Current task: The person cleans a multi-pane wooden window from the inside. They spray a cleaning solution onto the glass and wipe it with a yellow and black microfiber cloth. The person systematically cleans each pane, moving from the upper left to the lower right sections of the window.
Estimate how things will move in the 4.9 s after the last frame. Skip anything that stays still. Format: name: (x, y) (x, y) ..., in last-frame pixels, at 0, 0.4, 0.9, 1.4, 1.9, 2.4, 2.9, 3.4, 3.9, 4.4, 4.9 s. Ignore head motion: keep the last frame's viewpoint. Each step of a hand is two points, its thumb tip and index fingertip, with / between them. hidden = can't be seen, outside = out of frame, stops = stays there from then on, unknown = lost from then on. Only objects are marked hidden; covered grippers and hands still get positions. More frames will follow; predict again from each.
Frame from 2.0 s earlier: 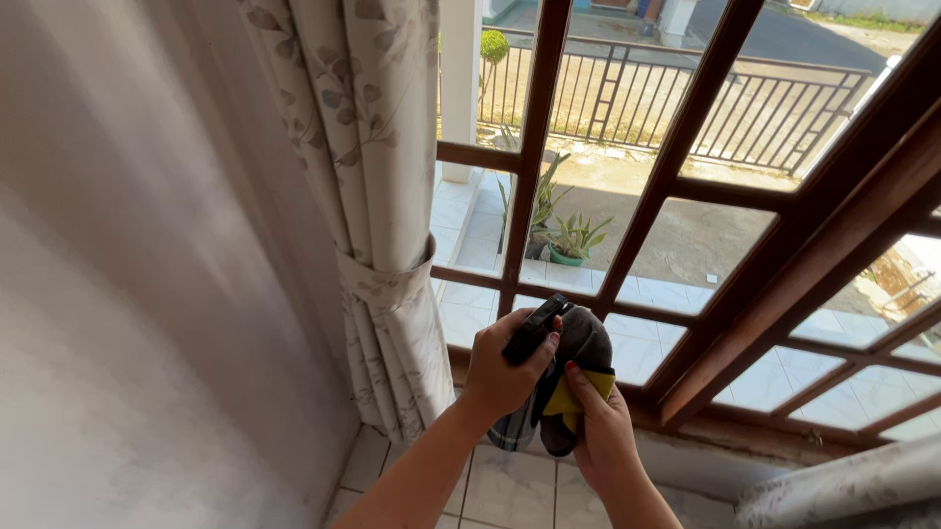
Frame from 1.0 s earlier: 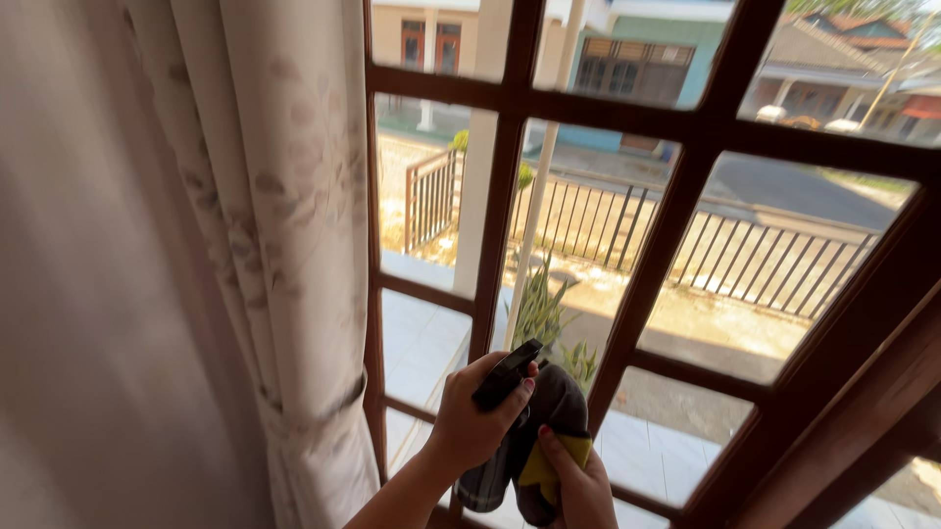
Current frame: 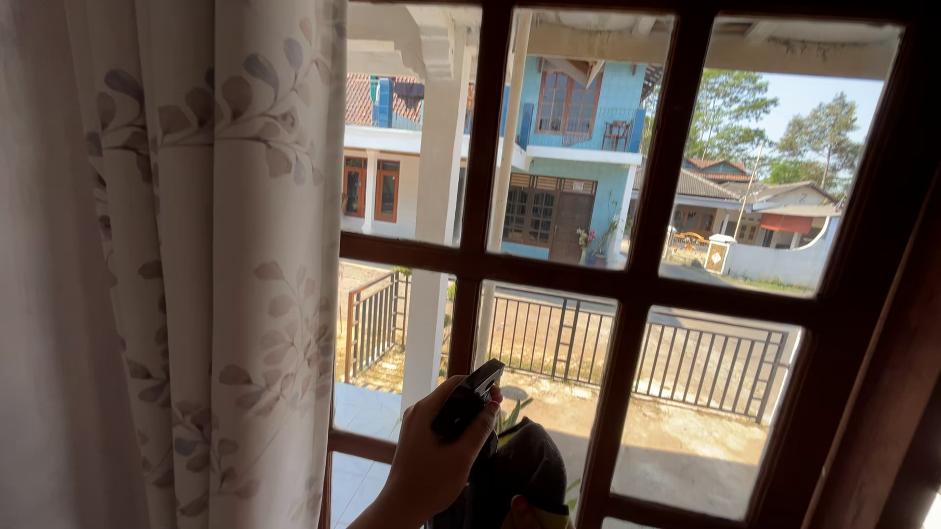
black spray bottle: (456, 478) (412, 399) (387, 352) (374, 339) (356, 345) (339, 355) (312, 349) (321, 347) (330, 346) stops
yellow and black microfiber cloth: (523, 482) (491, 473) (470, 459) (472, 345) (477, 280) (469, 289) (470, 335) (432, 358) (451, 306) (462, 243) (430, 253)
white leaf-patterned curtain: (221, 294) (221, 294) (250, 372) (241, 355) (218, 358) (195, 360) (177, 344) (185, 346) (185, 355) stops
left hand: (495, 403)/(497, 398) (431, 323)/(429, 323) (407, 293)/(404, 309) (398, 276)/(397, 290) (381, 284)/(386, 292) (366, 285)/(378, 293) (332, 275)/(341, 289) (338, 278)/(346, 291) (343, 279)/(350, 289) (347, 278)/(356, 287) (346, 279)/(358, 284)
right hand: (521, 479)/(526, 464) (498, 474)/(506, 456) (477, 447)/(474, 437) (451, 379)/(467, 346) (426, 287)/(444, 249) (427, 303)/(435, 263) (445, 361)/(439, 322) (401, 376)/(388, 341) (419, 330)/(423, 298) (419, 258)/(422, 214) (393, 278)/(385, 236)

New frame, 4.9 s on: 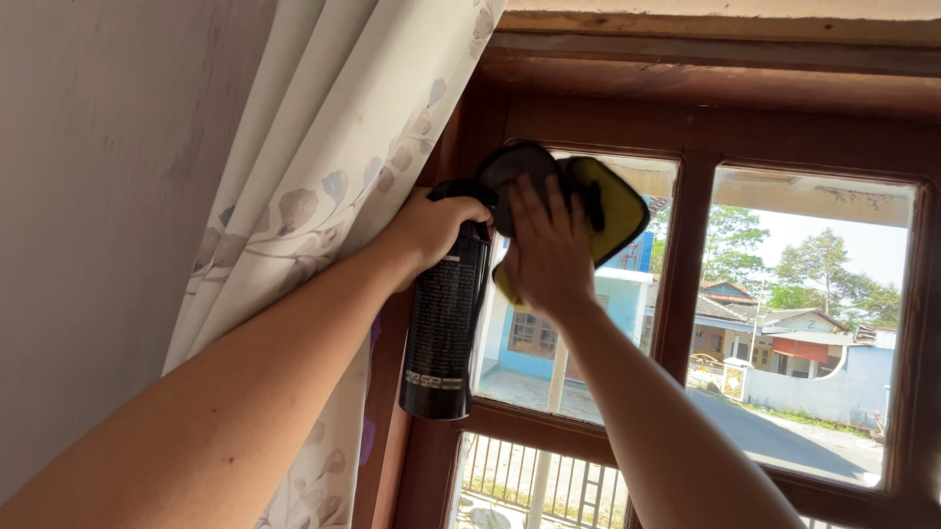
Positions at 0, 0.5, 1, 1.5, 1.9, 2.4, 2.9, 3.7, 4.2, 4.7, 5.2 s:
yellow and black microfiber cloth: (565, 215) (553, 239) (564, 210) (553, 232) (611, 201) (652, 217) (660, 217) (632, 292) (637, 322) (645, 283) (591, 263)
right hand: (514, 246)/(515, 191) (505, 272)/(506, 214) (515, 240)/(514, 183) (499, 257)/(502, 202) (555, 220)/(571, 164) (584, 229)/(624, 178) (592, 223)/(634, 173) (568, 284)/(610, 240) (567, 312)/(623, 272) (572, 280)/(624, 239) (527, 280)/(558, 229)

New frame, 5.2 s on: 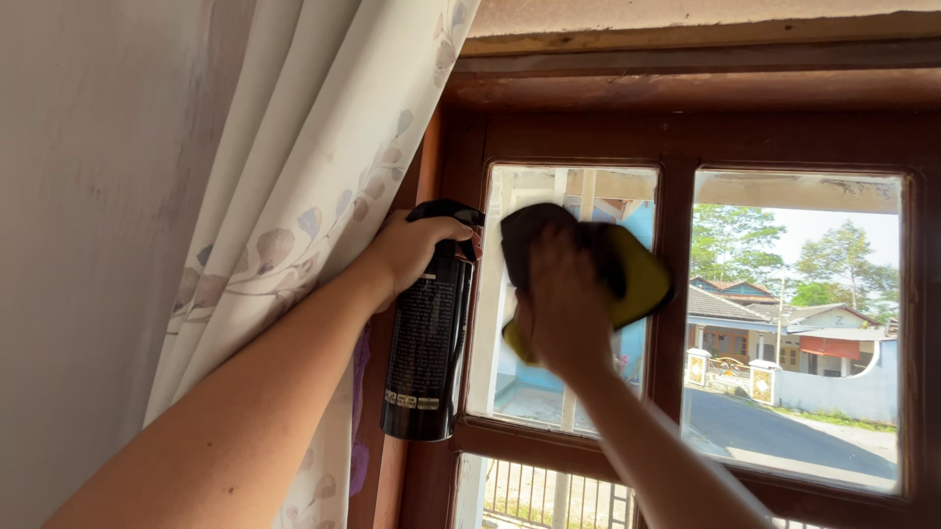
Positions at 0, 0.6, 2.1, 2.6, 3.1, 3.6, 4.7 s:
yellow and black microfiber cloth: (581, 276) (549, 283) (629, 240) (602, 235) (620, 280) (585, 307) (554, 204)
right hand: (519, 297)/(546, 245) (487, 311)/(499, 258) (572, 261)/(595, 206) (546, 261)/(565, 204) (574, 302)/(583, 246) (545, 326)/(548, 271) (516, 227)/(512, 174)

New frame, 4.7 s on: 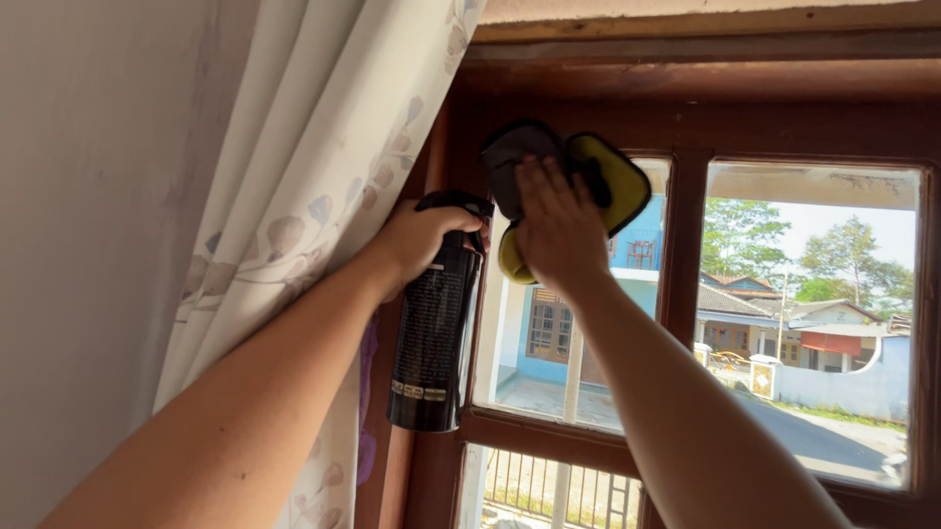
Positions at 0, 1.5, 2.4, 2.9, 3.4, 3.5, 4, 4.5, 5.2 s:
black spray bottle: (437, 314) (419, 311) (418, 313) (416, 317) (419, 316) (419, 314) (419, 317) (419, 321) (416, 315)
yellow and black microfiber cloth: (563, 195) (638, 214) (635, 232) (625, 224) (616, 228) (608, 243) (578, 232) (543, 347) (597, 368)
white leaf-patterned curtain: (290, 253) (273, 250) (270, 251) (274, 251) (276, 245) (277, 245) (281, 251) (284, 255) (276, 249)
left hand: (475, 219)/(486, 236) (459, 218)/(469, 236) (456, 217)/(467, 234) (459, 223)/(471, 240) (463, 222)/(474, 238) (461, 221)/(473, 235) (461, 223)/(473, 237) (460, 232)/(472, 243) (455, 228)/(467, 243)
right hand: (525, 218)/(523, 164) (586, 220)/(616, 173) (593, 249)/(588, 206) (588, 240)/(578, 203) (567, 224)/(564, 195) (563, 224)/(588, 220) (533, 227)/(531, 201) (496, 346)/(509, 324) (574, 376)/(536, 355)

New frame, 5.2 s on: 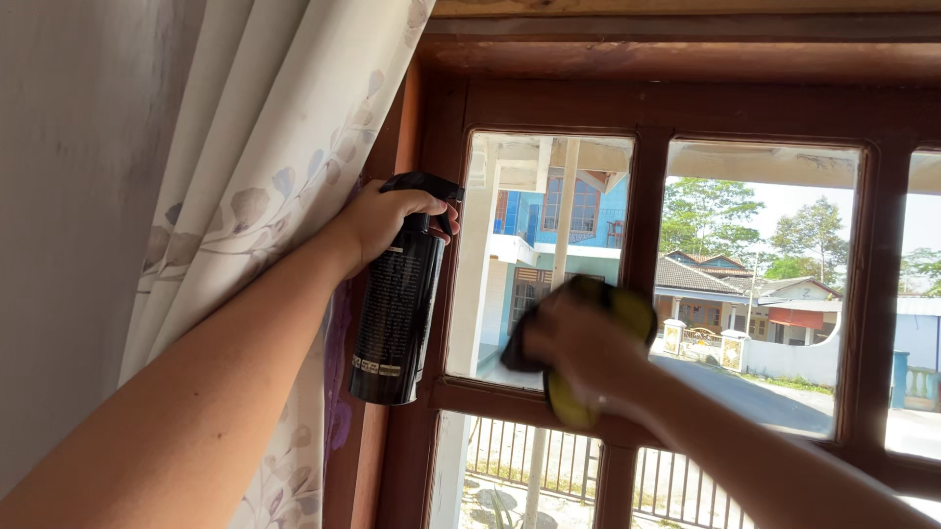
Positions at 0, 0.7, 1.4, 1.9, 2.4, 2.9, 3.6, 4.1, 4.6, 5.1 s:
yellow and black microfiber cloth: (581, 342) (599, 363) (623, 312) (603, 354) (607, 341) (628, 296) (526, 353) (526, 229) (522, 275) (522, 179)
right hand: (558, 350)/(522, 330) (580, 396)/(550, 388) (607, 343)/(580, 325) (596, 388)/(553, 366) (598, 367)/(573, 342) (605, 329)/(595, 307) (504, 371)/(482, 361) (486, 252)/(482, 216) (478, 307)/(477, 253) (485, 191)/(487, 149)

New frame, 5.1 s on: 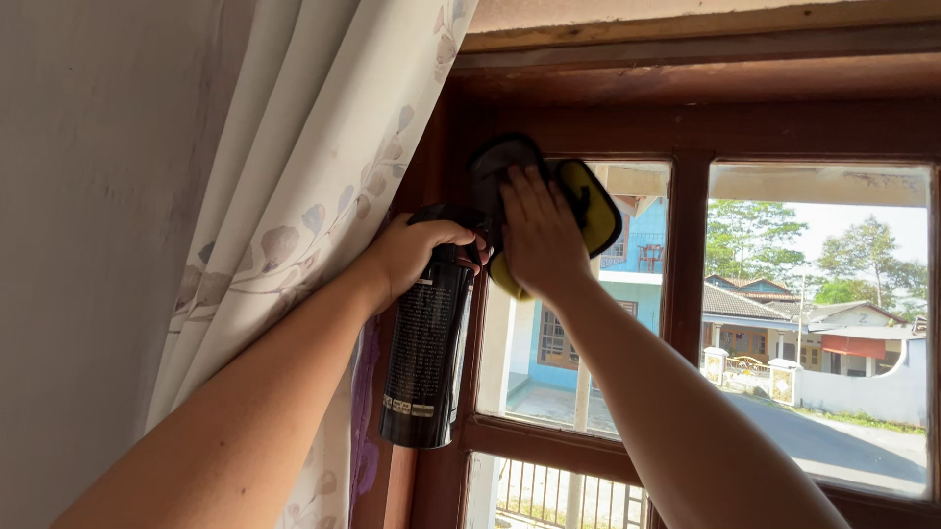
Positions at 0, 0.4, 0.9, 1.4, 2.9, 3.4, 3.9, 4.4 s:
yellow and black microfiber cloth: (543, 210) (641, 208) (633, 377) (644, 237) (570, 302) (578, 213) (576, 269) (542, 247)
right hand: (505, 223)/(507, 181) (594, 213)/(616, 167) (586, 377)/(612, 331) (606, 252)/(626, 203) (525, 322)/(527, 272) (531, 235)/(534, 188) (529, 285)/(526, 237) (503, 270)/(504, 224)

